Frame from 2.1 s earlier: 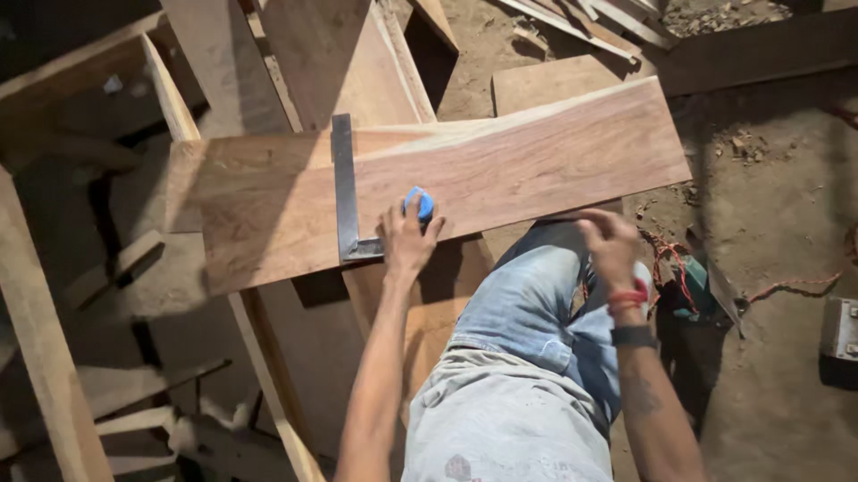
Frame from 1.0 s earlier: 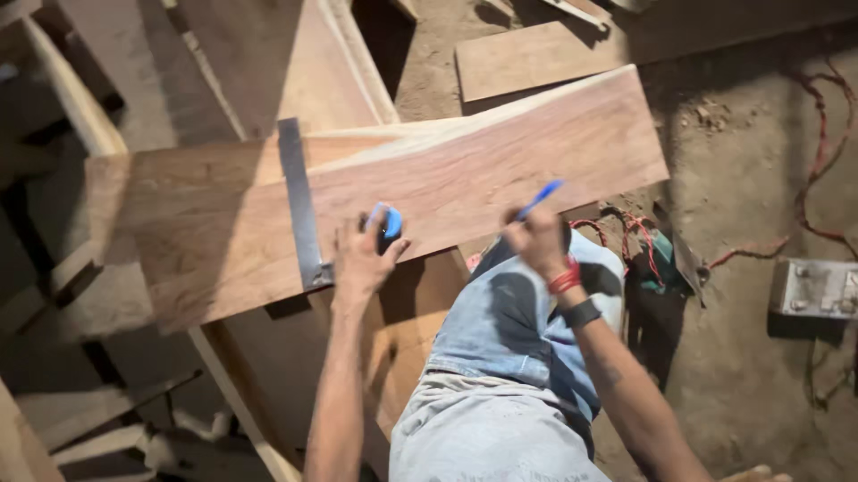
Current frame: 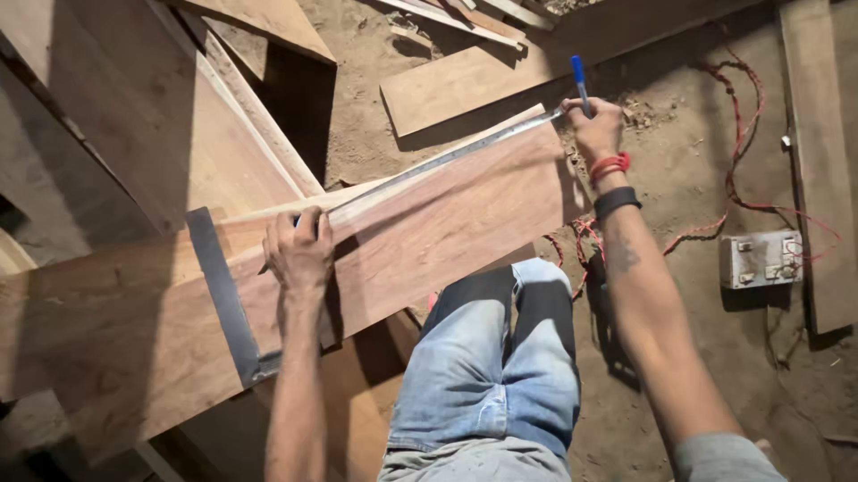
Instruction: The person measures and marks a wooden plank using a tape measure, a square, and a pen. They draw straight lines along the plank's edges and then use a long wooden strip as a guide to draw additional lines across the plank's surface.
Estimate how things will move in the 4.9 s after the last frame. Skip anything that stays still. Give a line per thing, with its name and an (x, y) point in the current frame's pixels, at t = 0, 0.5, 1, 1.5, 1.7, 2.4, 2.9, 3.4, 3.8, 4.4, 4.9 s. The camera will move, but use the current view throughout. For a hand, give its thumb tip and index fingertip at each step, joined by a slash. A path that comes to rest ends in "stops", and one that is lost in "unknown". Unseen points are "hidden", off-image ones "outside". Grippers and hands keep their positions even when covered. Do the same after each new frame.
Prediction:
blue tape measure: (307, 228) (304, 222) (305, 221) (298, 225) (300, 223) (301, 226) (300, 227) (299, 227) (298, 229) (299, 222) (294, 265)
blue ballpoint pen: (581, 84) (551, 90) (555, 87) (592, 49) (521, 63) (448, 156) (451, 156) (450, 156) (450, 158) (504, 204) (578, 267)
left hand: (325, 218)/(317, 211) (321, 210)/(310, 206) (321, 211)/(311, 207) (317, 215)/(308, 208) (317, 214)/(310, 209) (319, 218)/(311, 211) (319, 218)/(310, 210) (319, 219)/(311, 212) (319, 219)/(311, 212) (320, 211)/(313, 207) (330, 243)/(274, 226)
right hand: (572, 104)/(570, 106) (546, 95)/(556, 100) (546, 94)/(551, 99) (565, 74)/(558, 74) (492, 109)/(476, 115) (413, 175)/(413, 169) (414, 175)/(415, 169) (414, 178)/(415, 171) (415, 177)/(415, 172) (519, 339)/(518, 284) (509, 280)/(530, 202)

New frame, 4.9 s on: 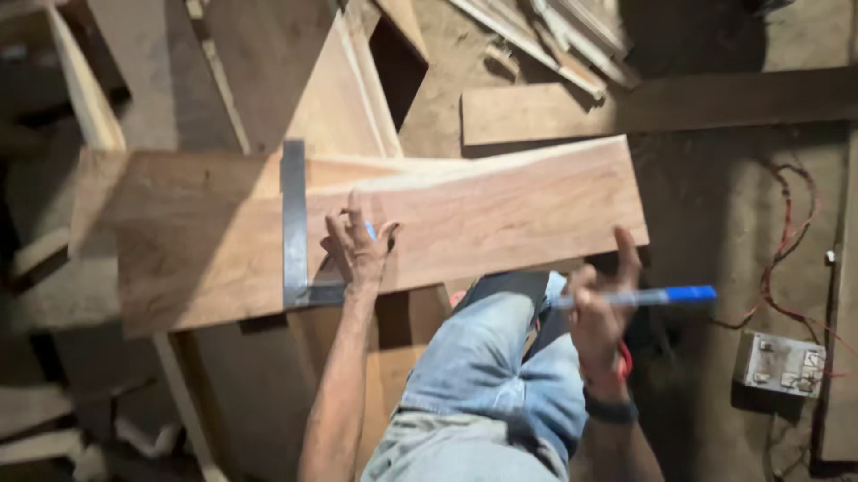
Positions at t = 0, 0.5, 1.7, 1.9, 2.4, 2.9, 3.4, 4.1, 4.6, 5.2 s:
blue tape measure: (369, 232) (371, 253) stops
metal try square: (295, 230) (301, 223) (479, 227) (494, 230) (492, 223) (494, 221) (490, 225) (488, 228) stops
blue ballpoint pen: (643, 297) (589, 284) (711, 280) (707, 281) (683, 283) (580, 223) (558, 219) (551, 220) (537, 217) (528, 203)
left hand: (395, 226)/(355, 195) (310, 284)/(296, 301) (433, 156)/(431, 153) (459, 164)/(460, 156) (465, 177)/(459, 150) (467, 178)/(463, 153) (468, 178)/(463, 154) (466, 178)/(461, 154) (466, 186)/(461, 158) (463, 185)/(460, 159)
right hand: (575, 294)/(611, 230) (552, 261)/(549, 243) (689, 236)/(683, 236) (677, 235)/(670, 233) (663, 227)/(661, 225) (550, 193)/(559, 184) (533, 199)/(536, 193) (529, 198)/(531, 196) (515, 199)/(517, 195) (505, 192)/(507, 186)

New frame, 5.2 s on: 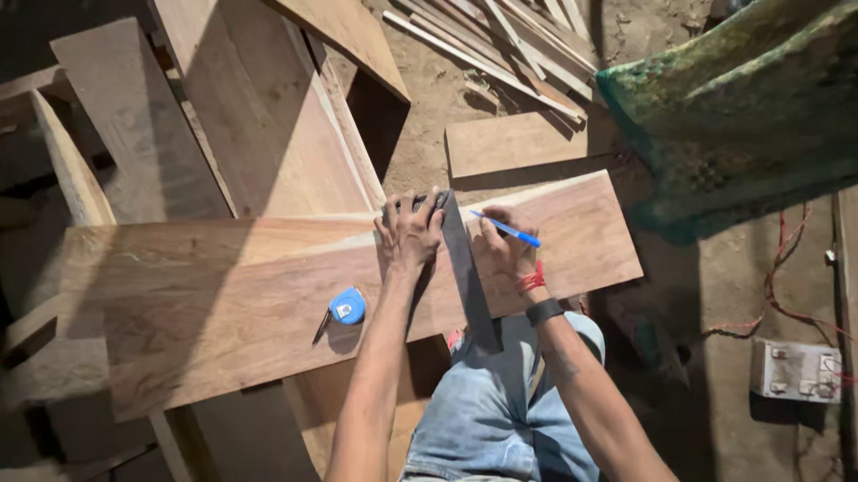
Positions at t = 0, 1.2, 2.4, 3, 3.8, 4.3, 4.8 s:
blue tape measure: (347, 307) (347, 307) (347, 307) (347, 307) (419, 309) (580, 317) (591, 194)
metal try square: (465, 268) (466, 268) (376, 223) (244, 289) (222, 281) stops
blue ballpoint pen: (508, 229) (487, 221) (696, 239) (650, 228) (530, 277) (608, 308) (640, 325)
left hand: (441, 216)/(435, 190) (442, 217)/(435, 191) (319, 220)/(302, 206) (249, 351)/(210, 357) (426, 313)/(410, 286) (551, 315)/(562, 290) (574, 201)/(576, 197)
right hand: (484, 220)/(485, 213) (470, 224)/(466, 218) (663, 241)/(655, 240) (642, 249)/(636, 248) (514, 305)/(510, 294) (577, 324)/(572, 328) (605, 314)/(601, 323)

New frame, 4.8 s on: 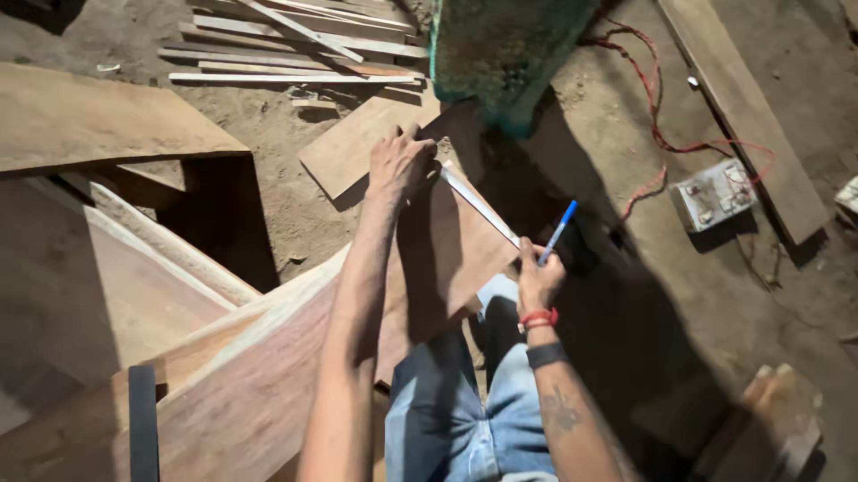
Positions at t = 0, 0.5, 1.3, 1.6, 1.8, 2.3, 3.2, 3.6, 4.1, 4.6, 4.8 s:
blue tape measure: (424, 159) (422, 144) (423, 149) (420, 151) (421, 149) (417, 142) stops
blue ballpoint pen: (558, 233) (559, 243) (585, 222) (534, 168) (507, 209) (505, 216) (505, 220) stops
right hand: (523, 241)/(526, 249) (526, 253)/(528, 255) (551, 230)/(541, 228) (495, 184)/(486, 188) (473, 190)/(476, 185) (473, 197)/(478, 190) (477, 199)/(480, 195) (475, 201)/(477, 197) (474, 202)/(479, 199) (480, 212)/(485, 207) (483, 220)/(487, 216)

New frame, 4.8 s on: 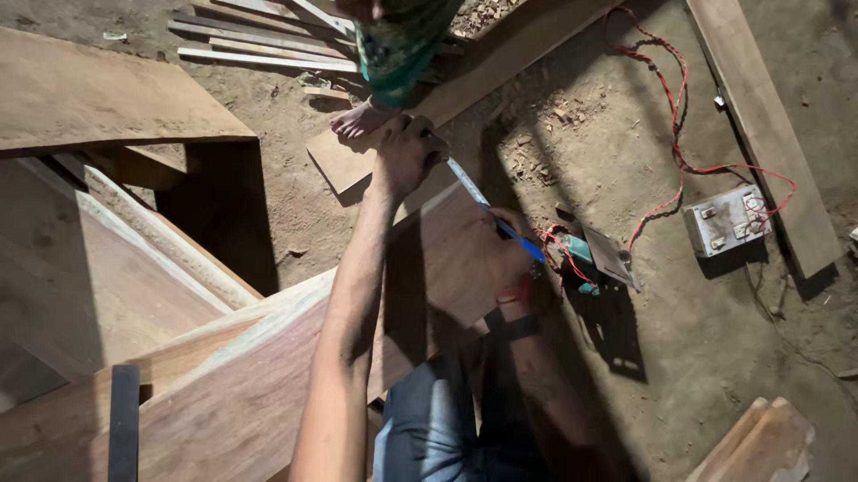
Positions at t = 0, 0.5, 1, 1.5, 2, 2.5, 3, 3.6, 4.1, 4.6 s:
blue tape measure: (433, 147) (348, 262) (305, 479) stops
metal try square: (123, 435) (123, 435) (123, 435) (123, 435) (115, 444) (337, 338) (402, 299) (508, 227) (443, 252) (439, 253)
blue ballpoint pen: (520, 240) (620, 259) (556, 215) (538, 255) (562, 283) (333, 352) (440, 327) (279, 294) (290, 351) (301, 344)
wide reddish wooden plank with pale edge: (267, 380) (267, 380) (295, 339) (285, 357) (268, 396) stops
left hand: (438, 159)/(441, 154) (377, 251)/(353, 220) (324, 441)/(295, 438) (274, 457)/(247, 468) outside (385, 400)/(365, 387) (450, 332)/(460, 336) (297, 285)/(299, 276) (309, 336)/(305, 326) (325, 328)/(320, 319)
right hand: (494, 235)/(499, 230) (567, 217)/(573, 208) (533, 211)/(533, 210) (520, 241)/(519, 232) (519, 297)/(525, 287) (376, 395)/(346, 386) (467, 365)/(456, 351) (585, 229)/(580, 230) (505, 231)/(516, 202) (498, 230)/(511, 203)

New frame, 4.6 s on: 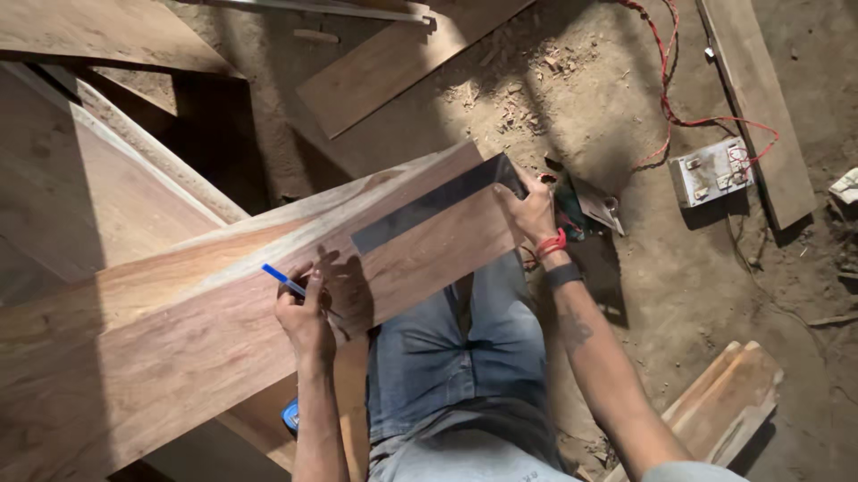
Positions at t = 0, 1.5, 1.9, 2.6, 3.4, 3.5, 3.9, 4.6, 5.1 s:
blue ballpoint pen: (292, 287) (300, 240) (441, 144) (455, 169) (468, 159) (462, 158) (461, 157) (381, 208) (364, 229)
left hand: (317, 272)/(312, 264) (319, 234)/(331, 226) (466, 146)/(463, 141) (463, 175)/(471, 171) (470, 169)/(482, 161) (466, 170)/(477, 162) (471, 168)/(482, 162) (406, 198)/(404, 189) (383, 219)/(383, 212)

